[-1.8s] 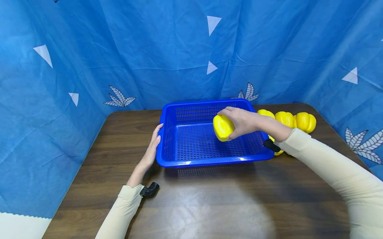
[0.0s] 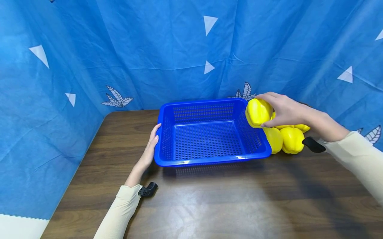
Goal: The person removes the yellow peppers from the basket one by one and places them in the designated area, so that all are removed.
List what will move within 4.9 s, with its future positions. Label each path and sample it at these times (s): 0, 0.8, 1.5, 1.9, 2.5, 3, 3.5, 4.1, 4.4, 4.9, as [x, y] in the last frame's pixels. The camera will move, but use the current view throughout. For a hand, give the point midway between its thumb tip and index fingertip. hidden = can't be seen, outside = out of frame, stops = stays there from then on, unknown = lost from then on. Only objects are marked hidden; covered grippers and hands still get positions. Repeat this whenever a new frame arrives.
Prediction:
yellow bell pepper: [259, 113] [283, 114] [303, 120] [312, 122] [322, 127] [321, 135] [317, 140] [314, 142] stops
right hand: [260, 112] [286, 115] [307, 121] [315, 122] [326, 128] [325, 137] [319, 141] [317, 143] stops

